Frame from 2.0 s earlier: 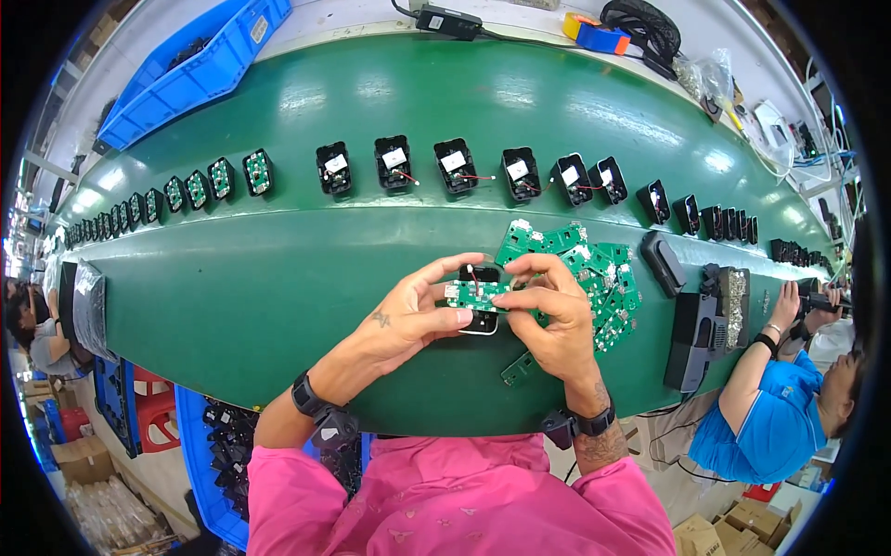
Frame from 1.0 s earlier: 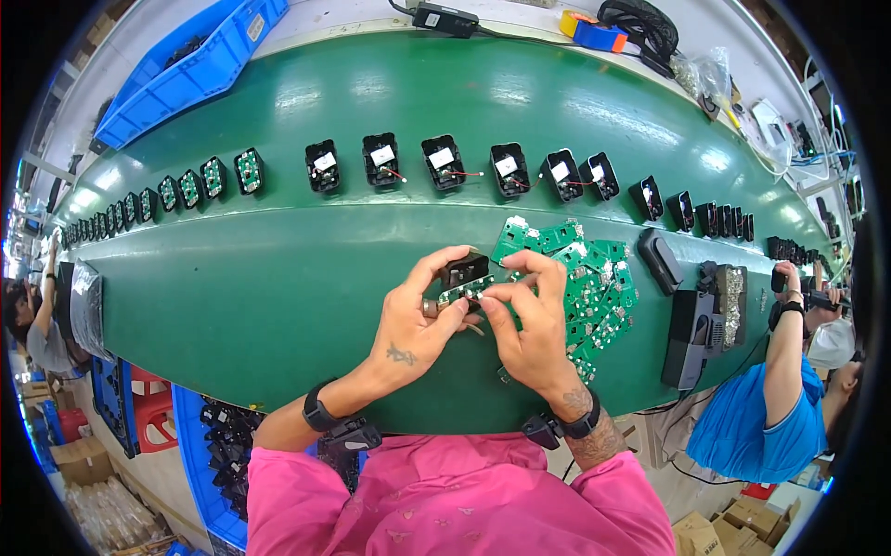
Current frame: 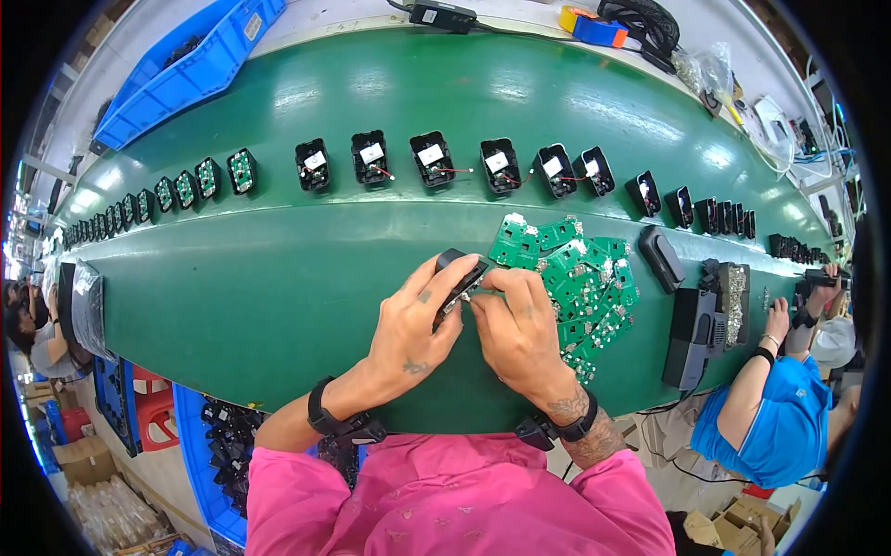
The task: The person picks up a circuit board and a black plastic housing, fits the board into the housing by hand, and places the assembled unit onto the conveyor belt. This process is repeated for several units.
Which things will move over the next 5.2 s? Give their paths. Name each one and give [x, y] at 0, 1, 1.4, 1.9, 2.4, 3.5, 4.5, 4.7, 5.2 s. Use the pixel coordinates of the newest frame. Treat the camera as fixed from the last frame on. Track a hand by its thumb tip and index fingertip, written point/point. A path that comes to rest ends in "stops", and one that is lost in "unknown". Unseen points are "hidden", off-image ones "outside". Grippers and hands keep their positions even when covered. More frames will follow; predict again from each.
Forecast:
black plastic housing: [458, 275] [469, 276] [472, 280] [479, 274] [488, 286] [498, 293] [483, 267] [533, 305] [543, 338]
green circuit board: [469, 286] [472, 296] [477, 295] [481, 297] [496, 321] [498, 296] [478, 280] [421, 261] [325, 229]
left hand: [456, 305]/[471, 255] [460, 308]/[480, 259] [466, 306]/[479, 257] [478, 316]/[476, 247] [487, 312]/[506, 265] [484, 286]/[493, 259] [470, 276]/[477, 246] [503, 317]/[518, 295] [517, 337]/[539, 327]
right hand: [481, 306]/[480, 299] [484, 308]/[488, 307] [484, 309]/[489, 303] [495, 301]/[505, 298] [513, 297]/[520, 322] [502, 293]/[505, 249] [512, 301]/[523, 244] [509, 321]/[524, 270] [514, 340]/[539, 310]

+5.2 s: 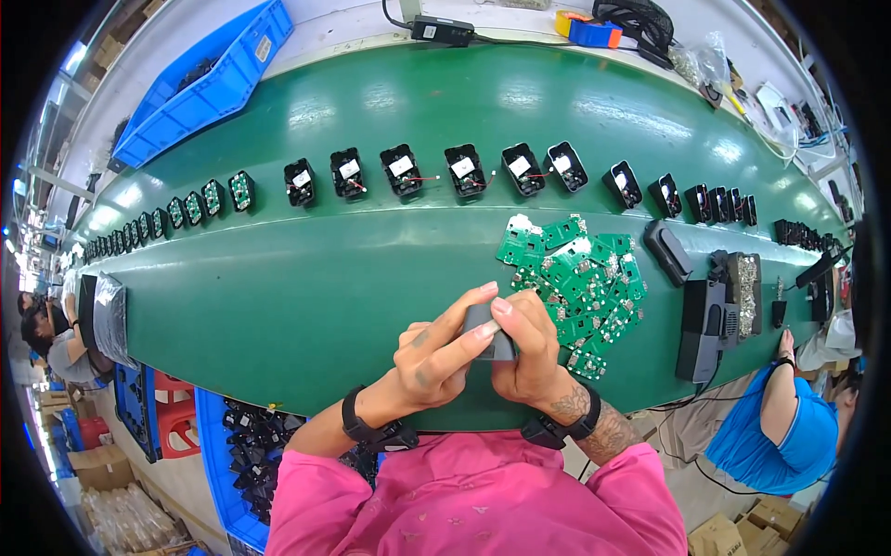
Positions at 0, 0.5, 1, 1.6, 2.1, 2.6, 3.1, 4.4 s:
black plastic housing: [489, 332] [262, 225] [272, 188] stops
green circuit board: [310, 240] [262, 225] [273, 186] stops
black plastic housing: [299, 182] [299, 182] [299, 182] [359, 225] [489, 278] [497, 281] [490, 286] [499, 280]
green circuit board: hidden [532, 315] [537, 297] [534, 294] [496, 315] [503, 296] [500, 290] [508, 292]
left hand: [482, 333]/[493, 323] [256, 219]/[261, 201] [262, 184]/[259, 164] [379, 252]/[367, 194] [479, 300]/[495, 292] [482, 317]/[498, 297] [492, 306]/[489, 251] [490, 309]/[502, 258]
right hand: [484, 337]/[493, 305] [551, 295]/[560, 273] [540, 313]/[538, 298] [553, 302]/[543, 263] [512, 334]/[514, 289] [517, 314]/[517, 272] [513, 309]/[513, 265] [518, 304]/[522, 298]

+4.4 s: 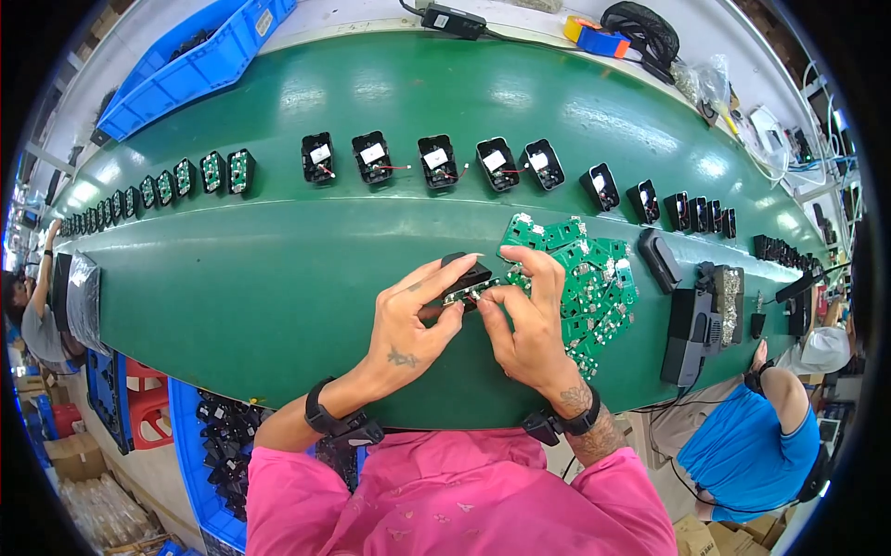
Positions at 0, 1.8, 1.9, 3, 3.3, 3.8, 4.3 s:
black plastic housing: [465, 275] [490, 277] [492, 276] [428, 244] [274, 167] stops
green circuit board: [476, 289] [488, 300] [491, 297] [427, 246] [276, 167] stops
green circuit board: [507, 367] [507, 367] [507, 367] [507, 367] [542, 377] [536, 325] [511, 294]
left hand: [456, 306]/[472, 253] [457, 295]/[484, 251] [461, 296]/[485, 251] [410, 232]/[415, 207] [263, 164]/[264, 146] [302, 185]/[323, 117] [279, 199]/[280, 126]
right hand: [487, 303]/[491, 297] [497, 301]/[505, 308] [498, 300]/[507, 307] [515, 297]/[506, 259] [555, 379]/[535, 358] [543, 319]/[531, 296] [513, 296]/[506, 284]

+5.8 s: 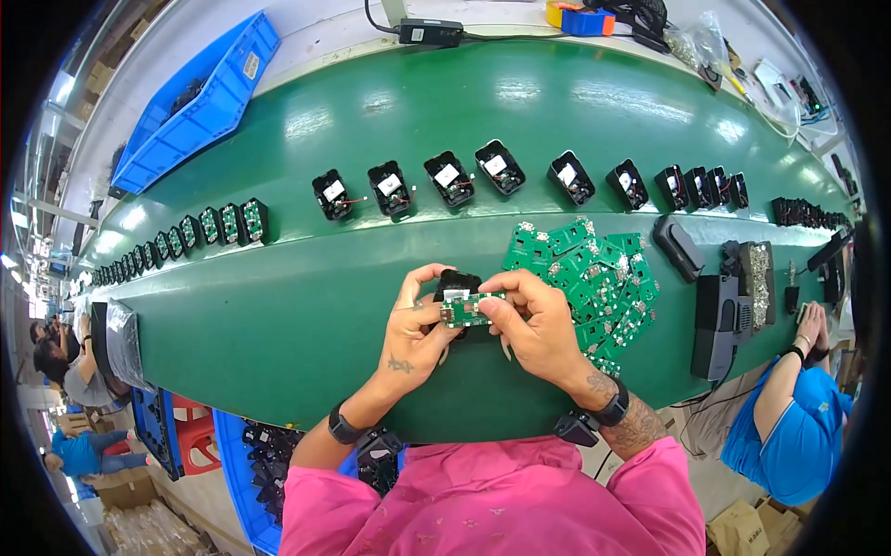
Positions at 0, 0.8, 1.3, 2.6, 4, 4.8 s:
black plastic housing: [457, 292] [471, 293] [469, 292] [482, 293] [468, 290] [472, 291]
green circuit board: [471, 309] [474, 303] [469, 303] [488, 313] [491, 317] [490, 307]
left hand: [460, 322]/[471, 308] [468, 320]/[456, 264] [473, 321]/[465, 271] [469, 323]/[480, 287] [456, 320]/[443, 275] [446, 298]/[440, 259]
right hand: [485, 306]/[481, 293] [484, 307]/[491, 269] [484, 315]/[486, 303] [498, 320]/[505, 321] [477, 306]/[480, 310] [480, 307]/[493, 313]

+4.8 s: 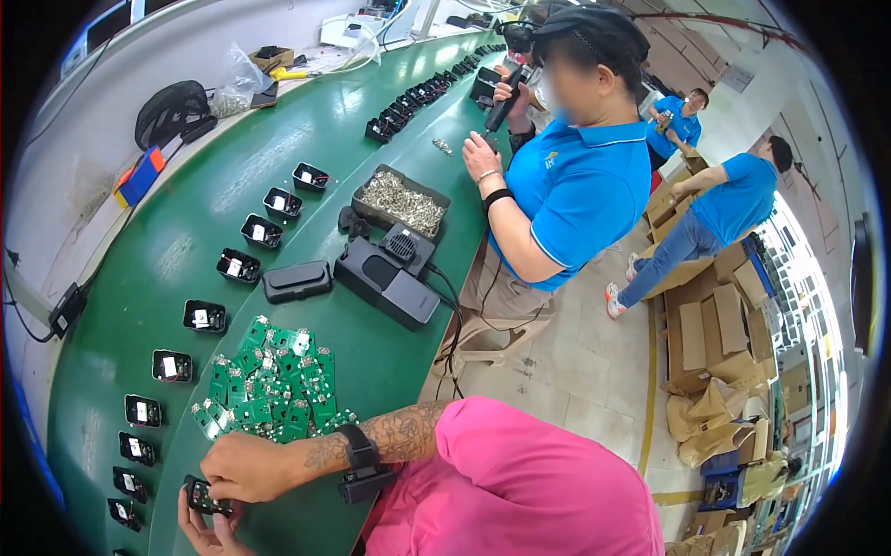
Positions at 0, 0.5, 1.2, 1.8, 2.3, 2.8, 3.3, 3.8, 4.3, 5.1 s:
black plastic housing: [203, 495] [215, 480] [226, 495] [216, 492] [180, 514] [126, 534] stops
green circuit board: [212, 499] [218, 498] [228, 497] [201, 513] [181, 524] [125, 533] stops
black plastic housing: [125, 513] [125, 513] [125, 513] [125, 513] [125, 513] [125, 513] [128, 511] [202, 483] [210, 473] [202, 461]
green circuit board: hidden hidden hidden hidden hidden hidden [225, 412] [216, 419] [218, 437] [218, 453]
left hand: [209, 509]/[179, 490] [222, 492]/[203, 479] [229, 495]/[212, 484] [233, 498]/[208, 495] [174, 519]/[179, 509] [121, 537]/[114, 530] [143, 510]/[110, 489] [223, 467]/[186, 466] [230, 455]/[186, 465] [232, 465]/[194, 438]
right hand: [221, 496]/[234, 487] [227, 490]/[199, 470] [228, 487]/[203, 475] [233, 488]/[203, 482] [234, 472]/[210, 460] [238, 405]/[213, 371] [237, 419]/[208, 400] [229, 431]/[215, 417] [236, 441]/[222, 429] [242, 444]/[223, 452]

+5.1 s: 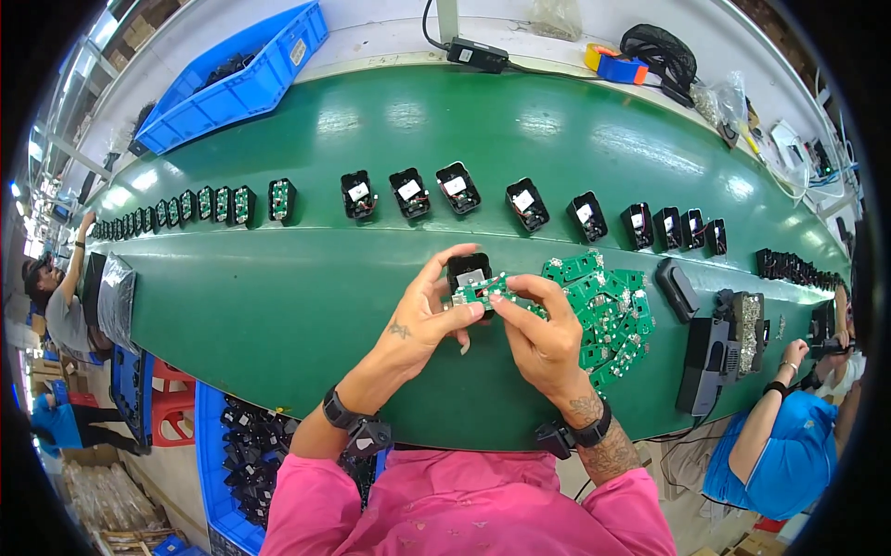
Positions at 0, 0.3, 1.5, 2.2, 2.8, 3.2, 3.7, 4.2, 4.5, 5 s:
black plastic housing: [469, 279] [475, 283] [509, 300] [494, 289] [502, 294] [506, 285] [503, 307] [537, 309] [531, 286] [530, 303]
green circuit board: [484, 292] [489, 295] [497, 316] [498, 300] [511, 301] [517, 292] [537, 300] [555, 308] [530, 307] [521, 307]
left hand: [488, 316]/[473, 255] [485, 310]/[473, 250] [512, 327]/[505, 268] [491, 314]/[490, 259] [491, 316]/[508, 274] [507, 310]/[504, 257] [526, 328]/[534, 258] [532, 309]/[548, 265] [508, 309]/[522, 265] [513, 300]/[512, 275]
right hand: [507, 313]/[495, 300] [513, 305]/[513, 280] [506, 313]/[492, 309] [518, 311]/[520, 304] [517, 318]/[517, 312] [534, 298]/[540, 287] [552, 289]/[557, 308] [558, 300]/[572, 322] [532, 301]/[543, 316] [528, 301]/[528, 270]

